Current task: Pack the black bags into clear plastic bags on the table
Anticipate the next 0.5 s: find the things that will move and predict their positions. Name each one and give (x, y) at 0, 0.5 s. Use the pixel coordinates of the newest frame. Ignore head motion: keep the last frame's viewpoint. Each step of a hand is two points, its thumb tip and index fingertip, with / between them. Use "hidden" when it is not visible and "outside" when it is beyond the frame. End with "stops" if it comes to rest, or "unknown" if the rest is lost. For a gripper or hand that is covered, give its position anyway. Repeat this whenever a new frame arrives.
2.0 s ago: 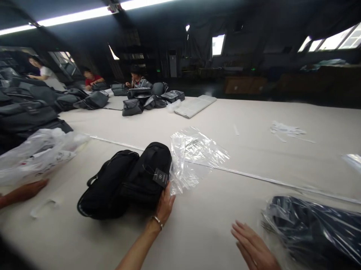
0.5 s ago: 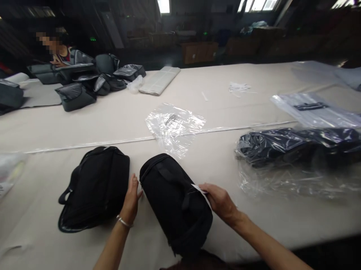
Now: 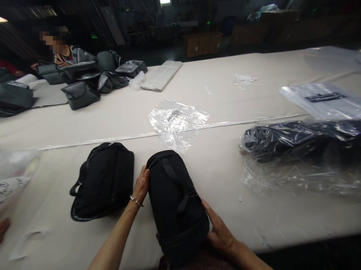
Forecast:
black fabric bag: (178, 204) (207, 187)
left hand: (149, 167)/(152, 164) (178, 180)/(173, 182)
right hand: (199, 226)/(199, 197) (236, 181)/(227, 180)

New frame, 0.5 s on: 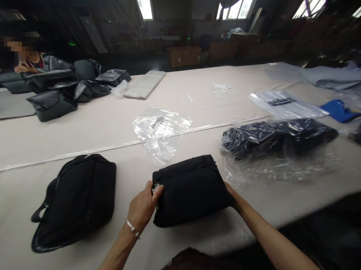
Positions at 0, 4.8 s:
black fabric bag: (191, 191) (182, 187)
clear plastic bag: (161, 135) (173, 111)
left hand: (161, 187)/(157, 190) (102, 110)/(111, 107)
right hand: (215, 180)/(209, 181) (227, 97)/(232, 94)

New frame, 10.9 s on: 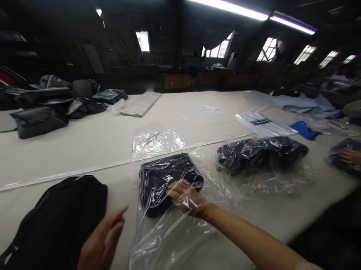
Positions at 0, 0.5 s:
black fabric bag: (168, 182) (175, 186)
clear plastic bag: (174, 201) (181, 201)
left hand: (127, 207)/(130, 192) (177, 204)/(182, 186)
right hand: (174, 198)/(168, 195) (241, 224)/(238, 223)

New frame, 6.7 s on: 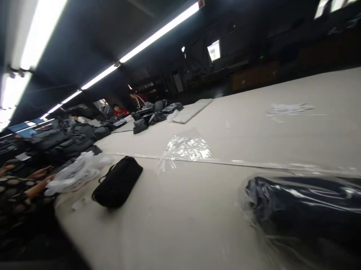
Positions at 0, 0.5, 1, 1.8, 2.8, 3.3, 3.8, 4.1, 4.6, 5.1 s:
black fabric bag: (117, 182) (117, 182) (132, 190) (147, 221) (163, 236) (173, 243) stops
clear plastic bag: (186, 149) (186, 149) (186, 149) (186, 149) (186, 149) (186, 149) (176, 155) (176, 167) (169, 179) (170, 183)

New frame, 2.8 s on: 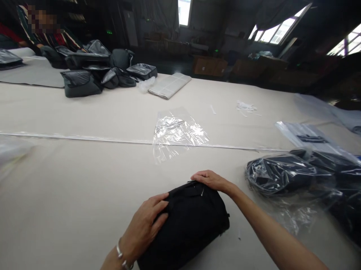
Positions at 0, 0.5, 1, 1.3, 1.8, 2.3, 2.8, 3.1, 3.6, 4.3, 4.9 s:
black fabric bag: (185, 225) (183, 223) (183, 223) (183, 223) (183, 223) (183, 223) (183, 223) (183, 223) (183, 223) (183, 223) (190, 262)
clear plastic bag: (178, 132) (178, 132) (175, 139) (182, 153) (185, 169) (189, 173) (189, 168) (187, 169) (188, 169) (185, 189) (186, 206)
left hand: (166, 215)/(171, 207) (173, 160)/(174, 157) (179, 161)/(177, 164) (175, 182)/(173, 180) (182, 190)/(175, 191) (187, 186)/(184, 181) (145, 178)/(150, 182) (134, 186)/(138, 185) (141, 178)/(139, 191) (132, 208)/(129, 200) (130, 239)/(139, 232)
right hand: (196, 177)/(192, 182) (205, 188)/(206, 197) (200, 169)/(196, 158) (189, 171)/(186, 170) (187, 198)/(181, 187) (202, 188)/(196, 189) (232, 183)/(229, 182) (235, 195)/(233, 193) (238, 188)/(240, 197) (228, 232)/(222, 219) (243, 244)/(242, 244)

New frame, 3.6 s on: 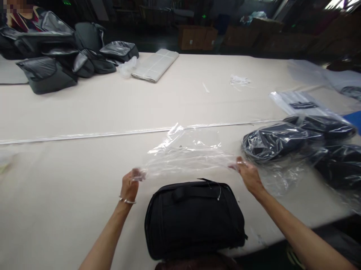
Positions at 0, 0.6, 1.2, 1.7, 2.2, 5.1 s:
black fabric bag: (195, 218) (195, 218) (195, 220) (196, 223) (191, 161) (188, 159)
clear plastic bag: (186, 151) (185, 169) (187, 183) (191, 189) (191, 141) (180, 154)
left hand: (139, 167)/(140, 180) (135, 196)/(132, 189) (140, 222)/(147, 214) (154, 225)/(155, 205) (162, 156)/(154, 168) unknown
right hand: (235, 161)/(237, 169) (228, 199)/(222, 190) (241, 206)/(240, 206) (233, 236)/(224, 218) (223, 156)/(227, 165) (182, 176)/(172, 176)

